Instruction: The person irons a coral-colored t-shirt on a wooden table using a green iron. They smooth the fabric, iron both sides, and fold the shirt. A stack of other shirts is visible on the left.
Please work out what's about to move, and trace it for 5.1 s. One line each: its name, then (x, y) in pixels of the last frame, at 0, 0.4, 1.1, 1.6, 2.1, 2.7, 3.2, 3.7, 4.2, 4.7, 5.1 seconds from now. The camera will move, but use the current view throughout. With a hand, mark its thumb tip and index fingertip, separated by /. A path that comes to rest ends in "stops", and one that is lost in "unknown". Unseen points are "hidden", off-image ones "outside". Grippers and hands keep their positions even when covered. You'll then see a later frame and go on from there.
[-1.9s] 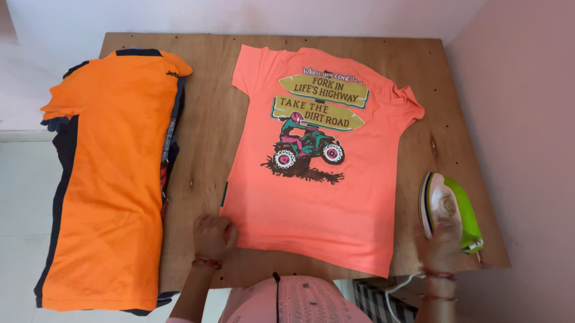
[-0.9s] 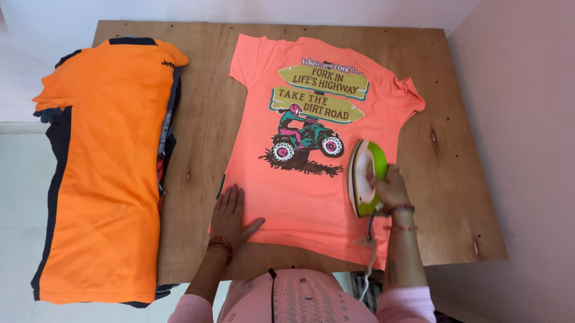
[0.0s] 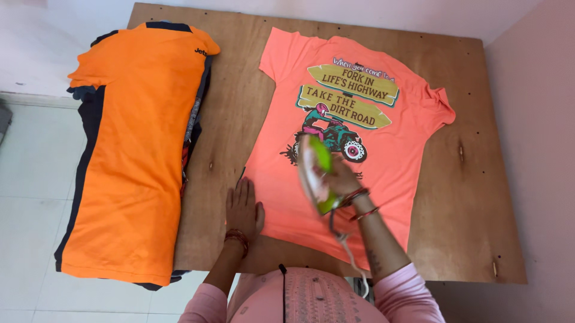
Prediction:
coral printed t-shirt: (336, 144) (336, 144) (336, 144) (336, 144) (329, 170) (328, 168) (328, 168) (323, 180) (329, 186) (328, 186) (330, 173)
green and white iron: (318, 172) (276, 194) (361, 225) (383, 204) (372, 238) (327, 191) (405, 149) (403, 199) (449, 216) (471, 207) (471, 207)
left hand: (260, 204)/(249, 182) (268, 182)/(255, 160) (283, 180)/(266, 154) (267, 173)/(250, 159) (254, 235)/(246, 218) (292, 212)/(268, 181) (297, 209)/(270, 178) (317, 245)/(317, 242) (257, 167)/(243, 155) (261, 160)/(255, 158) (243, 152)/(239, 149)
right hand: (313, 169)/(316, 162) (272, 194)/(286, 179) (362, 228)/(370, 221) (382, 200)/(396, 200) (372, 239)/(380, 229) (325, 193)/(337, 183) (407, 142)/(418, 148) (405, 199)/(415, 196) (450, 214)/(460, 223) (410, 196)/(440, 193) (424, 184)/(438, 172)

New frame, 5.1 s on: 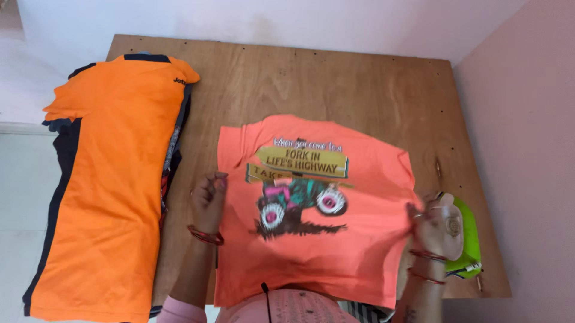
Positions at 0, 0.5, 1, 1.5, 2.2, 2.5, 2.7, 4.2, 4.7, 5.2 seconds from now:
coral printed t-shirt: (313, 202) (333, 107) (302, 196) (292, 201) stops
green and white iron: (456, 233) (456, 233) (456, 233) (445, 229) (338, 194) (306, 202) (349, 192) (372, 174) (385, 182) (288, 212)
left hand: (225, 183)/(221, 180) (194, 81)/(178, 52) (230, 240)/(220, 221) (275, 239)/(263, 203) (271, 246)/(258, 213) (266, 211)/(248, 184) (263, 210)/(242, 181) (266, 216)/(234, 192) (286, 210)/(265, 167) (234, 234)/(206, 207)
right hand: (406, 206)/(418, 194) (508, 120)/(517, 107) (411, 240)/(413, 238) (448, 231)/(459, 232) (337, 189)/(346, 190) (311, 201)/(321, 195) (349, 191)/(361, 191) (375, 172)/(382, 178) (389, 175)/(392, 182) (294, 215)/(299, 202)

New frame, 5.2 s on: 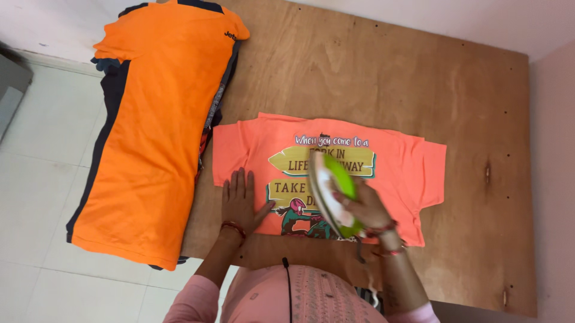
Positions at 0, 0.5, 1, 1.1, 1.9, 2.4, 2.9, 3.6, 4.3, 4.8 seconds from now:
green and white iron: (335, 192) (302, 181) (422, 210) (444, 217) (492, 244) (492, 244) (463, 249) (383, 181) (337, 206) (432, 253)
left hand: (271, 203)/(248, 173) (281, 178)/(266, 157) (290, 180)/(273, 152) (284, 178)/(268, 154) (231, 145)/(226, 142) (289, 194)/(274, 164) (288, 204)/(278, 172) (283, 210)/(269, 178) (282, 209)/(266, 179) (274, 190)/(264, 177)
right hand: (337, 195)/(342, 184) (296, 182)/(308, 166) (427, 220)/(437, 213) (446, 222)/(457, 222) (430, 196)/(449, 196) (432, 214)/(447, 205) (469, 246)/(471, 242) (382, 176)/(387, 176) (334, 205)/(340, 197) (441, 259)/(442, 243)

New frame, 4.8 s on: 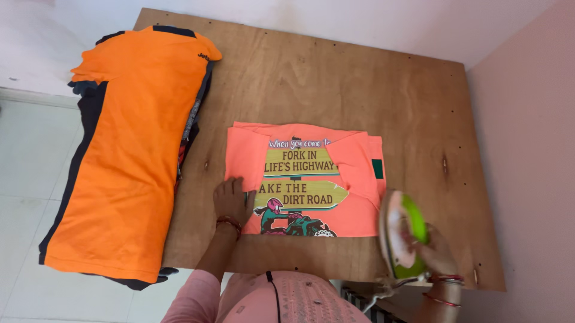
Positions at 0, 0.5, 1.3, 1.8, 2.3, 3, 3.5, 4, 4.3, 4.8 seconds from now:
coral printed t-shirt: (304, 181) (302, 184) (299, 183) (308, 170) (339, 64) (318, 110) (315, 121) (310, 135) (308, 139) (308, 139)
green and white iron: (403, 235) (441, 229) (444, 213) (444, 213) (444, 213) (444, 213) (444, 213) (444, 213) (444, 213) (451, 234)
left hand: (252, 191)/(242, 180) (208, 183)/(214, 179) (255, 230)/(251, 215) (224, 137)/(211, 129) (204, 40)/(191, 39) (254, 183)/(249, 172) (267, 170)/(257, 176) (250, 175)/(234, 152) (228, 188)/(221, 162) (284, 219)/(282, 190)
right hand: (412, 240)/(412, 226) (445, 223)/(445, 228) (350, 161)/(374, 148) (418, 132)/(410, 132) (531, 107)/(524, 96) (372, 196)/(384, 177) (363, 203)/(357, 192) (399, 198)/(402, 181) (429, 217)/(438, 205) (455, 231)/(460, 239)

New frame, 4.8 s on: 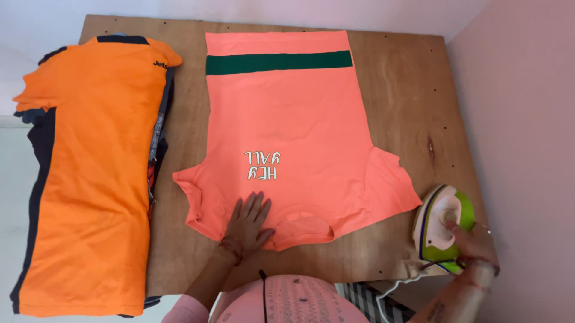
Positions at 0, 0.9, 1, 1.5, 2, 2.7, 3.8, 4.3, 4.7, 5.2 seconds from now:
green and white iron: (445, 227) (342, 206) (336, 207) (283, 189) (319, 136) (348, 90) (397, 194) (377, 221) (384, 213) (444, 214)
left hand: (271, 230)/(266, 199) (227, 212)/(199, 195) (212, 210)/(178, 198) (246, 200)/(218, 177) (243, 188)/(219, 172) (247, 161)/(221, 141) (245, 180)/(224, 159) (222, 209)/(193, 190) (262, 236)/(244, 206) (260, 265)/(245, 223)
right hand: (449, 222)/(454, 228) (343, 202)/(348, 194) (338, 202)/(344, 193) (286, 183)/(294, 170) (314, 128)/(320, 129) (340, 80)/(353, 80) (397, 188)/(412, 190) (377, 215)/(382, 208) (385, 209)/(397, 205) (437, 197)/(459, 189)

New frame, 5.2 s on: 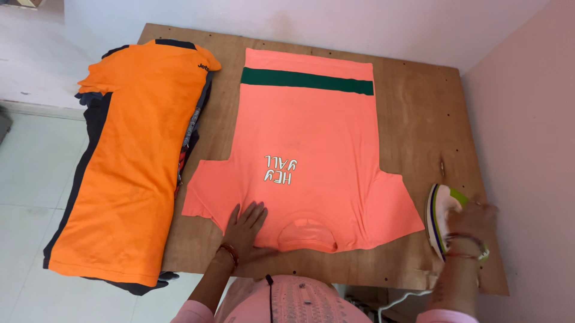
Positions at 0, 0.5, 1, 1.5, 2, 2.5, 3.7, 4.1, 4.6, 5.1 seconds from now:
coral printed t-shirt: (304, 148) (305, 154) (309, 180) stops
green and white iron: (451, 221) (453, 225) (456, 223) (399, 210) (354, 158) (286, 166) (278, 112) (377, 121) (382, 176) (459, 238)
left hand: (272, 248)/(263, 208) (251, 229)/(256, 216) (258, 220)/(245, 192) (261, 205)/(242, 178) (268, 201)/(249, 174) (268, 175)/(250, 152) (268, 174)/(248, 150) (268, 172)/(249, 149) (268, 176)/(248, 154) (263, 192)/(246, 171)
right hand: (445, 206)/(467, 199) (384, 219)/(383, 207) (462, 224)/(486, 220) (404, 211)/(407, 202) (351, 155)/(358, 152) (289, 166)/(292, 150) (278, 107)/(284, 102) (373, 115)/(374, 117) (384, 174)/(388, 172) (457, 235)/(461, 228)

